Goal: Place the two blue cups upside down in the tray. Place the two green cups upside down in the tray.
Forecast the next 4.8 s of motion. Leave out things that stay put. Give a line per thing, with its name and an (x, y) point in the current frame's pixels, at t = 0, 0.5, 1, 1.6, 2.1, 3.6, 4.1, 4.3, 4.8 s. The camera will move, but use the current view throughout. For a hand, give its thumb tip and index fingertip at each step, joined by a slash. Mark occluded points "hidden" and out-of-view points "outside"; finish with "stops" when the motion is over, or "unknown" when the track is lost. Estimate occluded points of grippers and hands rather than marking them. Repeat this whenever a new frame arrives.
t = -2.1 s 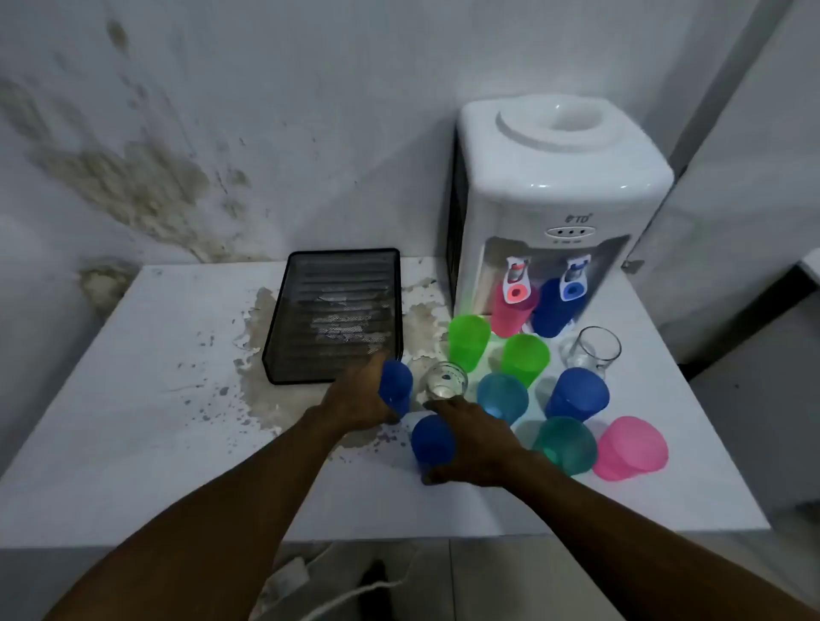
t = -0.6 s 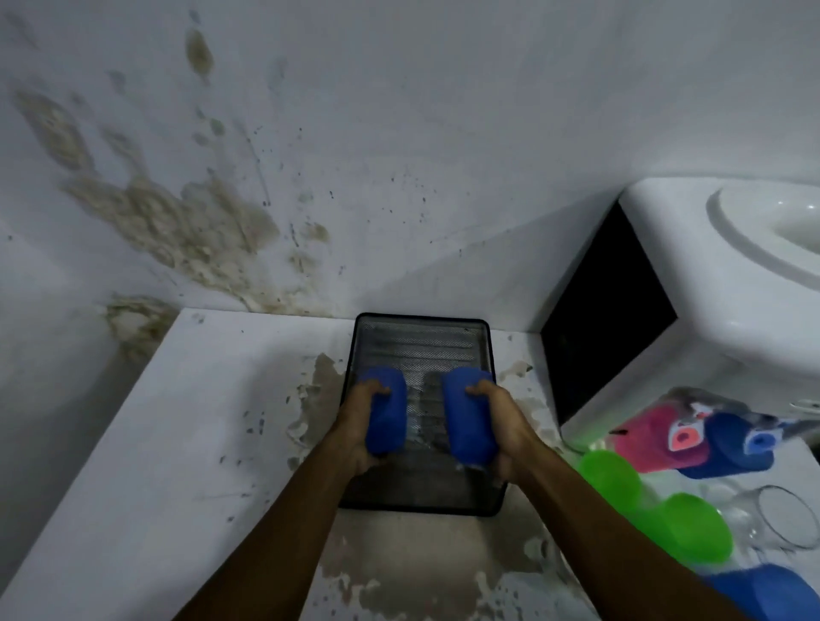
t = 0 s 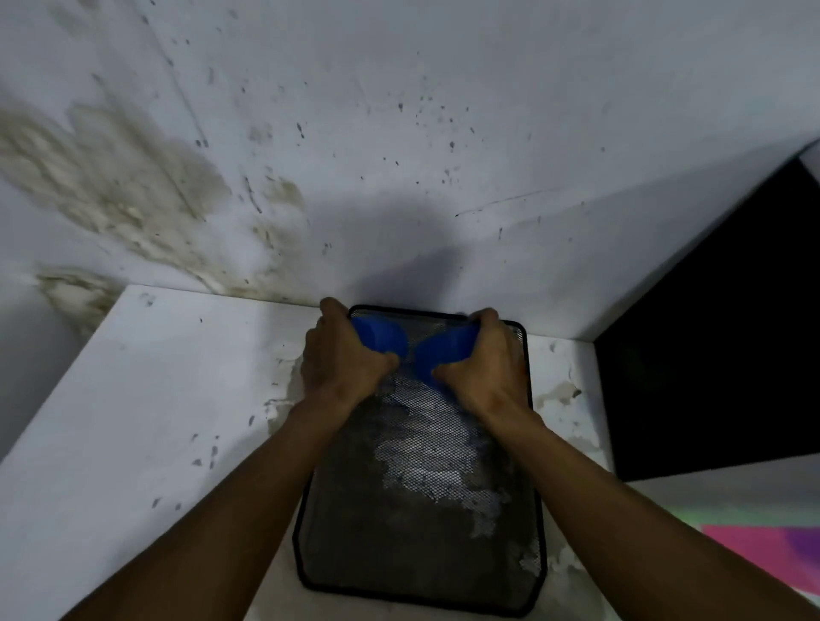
dark blue plastic cup: (443, 351) (432, 333) stops
green plastic cup: (696, 602) (696, 602) (696, 602) (696, 602) (696, 602) (489, 483) (426, 415) (426, 409) (438, 421)
green plastic cup: outside outside outside outside outside (576, 518) (509, 383) (491, 352) (483, 339)
left hand: (402, 360)/(351, 315) (403, 353)/(373, 307) (403, 363)/(352, 290) (465, 522)/(457, 480) outside/(657, 584) (494, 445)/(493, 454) (444, 414)/(397, 403) (435, 411)/(399, 382) (457, 439)/(416, 382)
right hand: (432, 371)/(465, 327) (420, 362)/(443, 312) (416, 369)/(453, 306) (498, 538)/(523, 489) outside (631, 464)/(574, 468) (487, 377)/(528, 367) (489, 360)/(516, 321) (486, 362)/(496, 307)

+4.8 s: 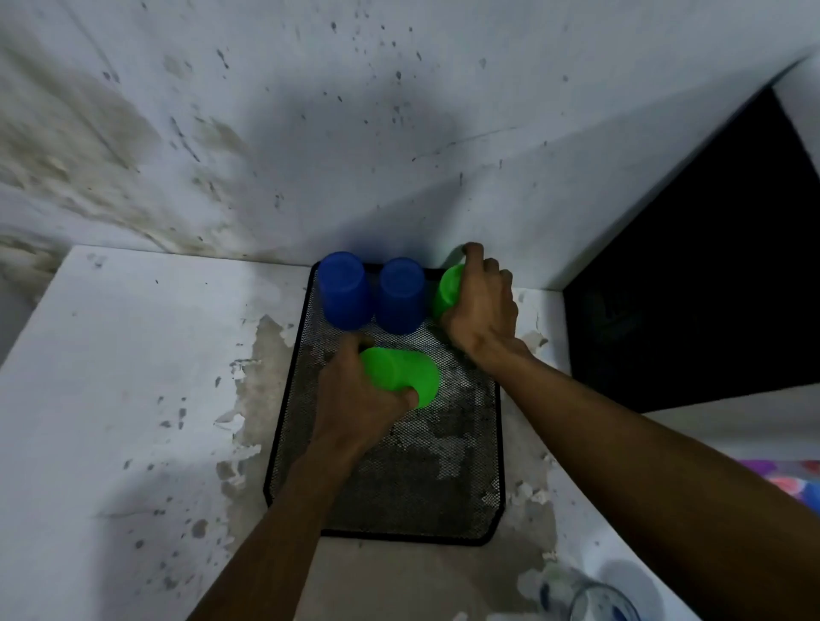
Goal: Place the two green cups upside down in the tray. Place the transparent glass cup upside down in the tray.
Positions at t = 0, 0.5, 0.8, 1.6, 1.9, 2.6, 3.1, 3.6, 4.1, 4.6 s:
green plastic cup: (402, 375) (431, 362) (462, 354) stops
small patterned glass cup: (587, 598) (587, 598) (587, 598) (587, 598) (573, 606) (446, 482) (397, 348) (405, 341) (403, 347) (403, 347)
left hand: (419, 392)/(379, 339) (454, 389)/(422, 338) (483, 383)/(459, 327) (497, 472)/(485, 446) (516, 533)/(514, 508) (453, 509)/(461, 476) (430, 378)/(386, 328) (428, 370)/(393, 319) (464, 462)/(437, 411) outside
right hand: (451, 316)/(462, 259) (460, 319)/(478, 253) (496, 333)/(526, 266) (569, 601)/(569, 520) outside/(592, 584) (449, 552)/(471, 453) (491, 516)/(506, 467) (508, 510)/(522, 467) (573, 571)/(579, 510) outside

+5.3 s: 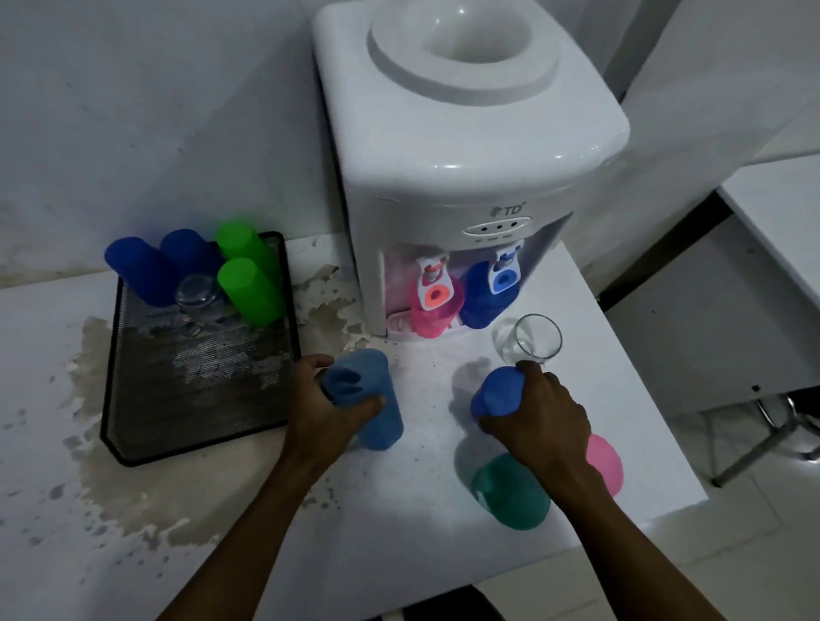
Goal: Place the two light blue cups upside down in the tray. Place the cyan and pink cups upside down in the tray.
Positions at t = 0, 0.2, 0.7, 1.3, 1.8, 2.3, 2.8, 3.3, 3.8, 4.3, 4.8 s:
light blue plastic cup: (366, 397) (312, 391) (133, 369) (145, 310) (148, 297) (142, 305) stops
blue plastic cup: (498, 394) (432, 373) (259, 368) (225, 369) (221, 349) (180, 361) (151, 357) (142, 361) stops
teal plastic cup: (511, 490) (511, 490) (511, 490) (511, 490) (511, 490) (511, 490) (511, 490) (511, 490) (511, 490) (521, 487) (416, 429)
pink plastic cup: (603, 465) (603, 465) (603, 465) (603, 465) (603, 465) (603, 465) (603, 465) (603, 465) (603, 465) (563, 457) (502, 429)
left hand: (382, 399)/(340, 364) (300, 360)/(282, 355) (137, 350)/(147, 354) (141, 319)/(103, 286) (164, 315)/(109, 266) (189, 385)/(159, 344) (174, 367)/(119, 349) (163, 372)/(85, 363) (412, 426)/(408, 377) (518, 535)/(530, 444) (423, 421)/(402, 381)
right hand: (476, 417)/(517, 369) (410, 411)/(450, 347) (238, 348)/(278, 312) (197, 358)/(235, 351) (199, 369)/(235, 326) (110, 366)/(167, 327) (209, 373)/(245, 343) (274, 377)/(295, 355) (438, 382)/(453, 362) (543, 450)/(588, 424) (487, 449)/(526, 401)

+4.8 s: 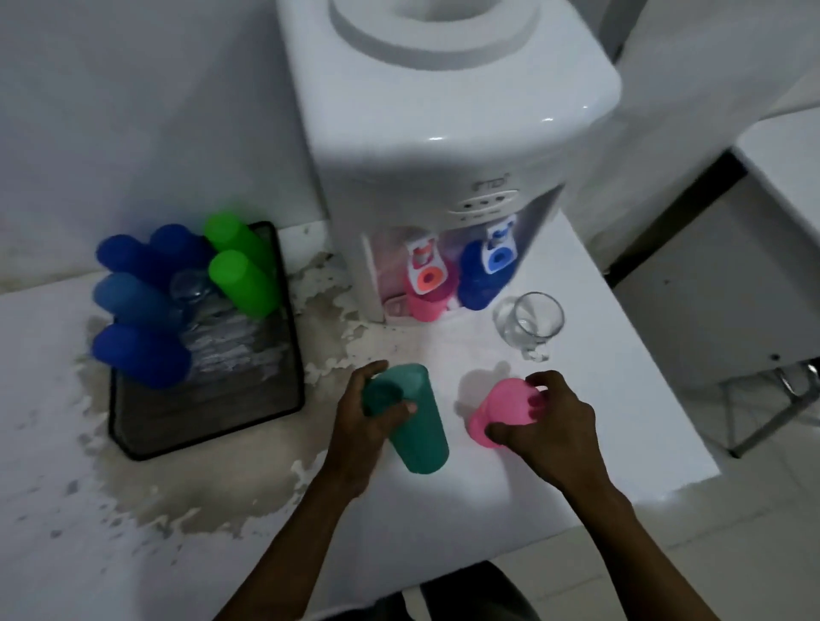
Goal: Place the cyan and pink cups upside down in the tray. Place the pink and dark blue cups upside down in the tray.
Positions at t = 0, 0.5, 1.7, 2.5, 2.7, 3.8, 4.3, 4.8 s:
teal plastic cup: (410, 416) (212, 391) (184, 345) (185, 328) (187, 330) (191, 337) stops
pink plastic cup: (504, 411) (304, 394) (239, 331) (241, 325) stops
pink plastic cup: (429, 292) (429, 292) (429, 292) (429, 292) (429, 292) (426, 288) (413, 314) (271, 413)
dark blue plastic cup: (484, 275) (484, 275) (484, 275) (484, 275) (484, 275) (484, 268) (469, 306) (345, 403)
left hand: (415, 409)/(395, 368) (189, 369)/(220, 371) (148, 353)/(216, 362) (196, 339)/(156, 301) (201, 343)/(147, 296) (458, 305)/(408, 266) (448, 331)/(399, 296) (278, 396)/(240, 389)
right hand: (483, 433)/(524, 383) (269, 357)/(311, 329) (271, 315)/(237, 363) (241, 343)/(229, 288) (236, 350)/(237, 286) (462, 273)/(511, 247) (441, 318)/(494, 287) (332, 386)/(364, 357)

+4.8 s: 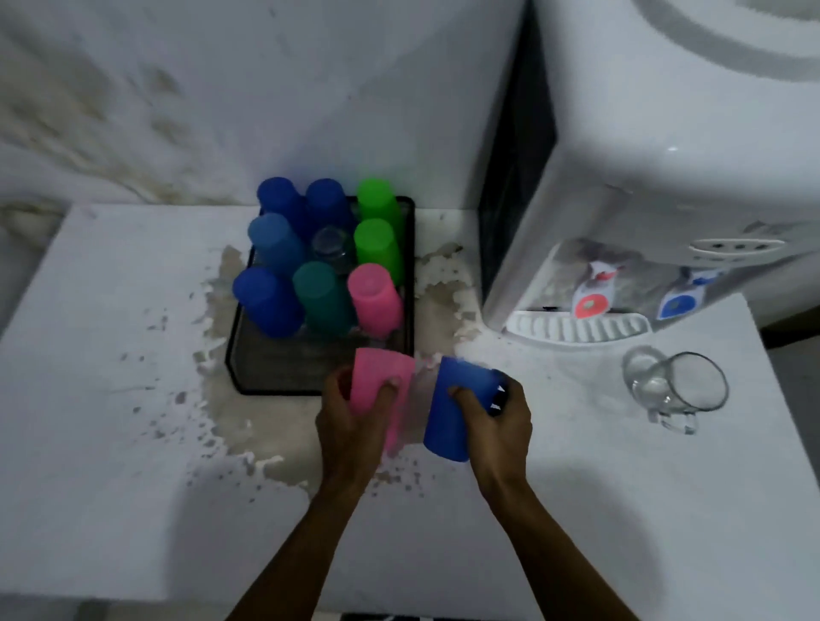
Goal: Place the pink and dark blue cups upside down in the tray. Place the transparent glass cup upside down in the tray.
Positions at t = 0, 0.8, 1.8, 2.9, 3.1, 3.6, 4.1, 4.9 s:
pink plastic cup: (381, 394) (239, 357) (254, 342) stops
dark blue plastic cup: (457, 408) (311, 358) (311, 344) stops
clear glass mug with handle: (679, 384) (679, 384) (679, 384) (661, 377) (652, 372) (546, 394) (410, 392) (382, 359)
left hand: (398, 381)/(358, 360) (268, 365)/(206, 334) (278, 365)/(225, 316) (593, 408)/(594, 384) (601, 421)/(599, 396) (545, 415)/(515, 360) (413, 421)/(405, 362) (376, 366)/(381, 332)
right hand: (453, 389)/(487, 368) (301, 359)/(328, 337) (284, 368)/(322, 319) (639, 398)/(724, 377) (635, 384)/(717, 363) (571, 411)/(597, 382) (426, 366)/(414, 384) (487, 391)/(479, 401)

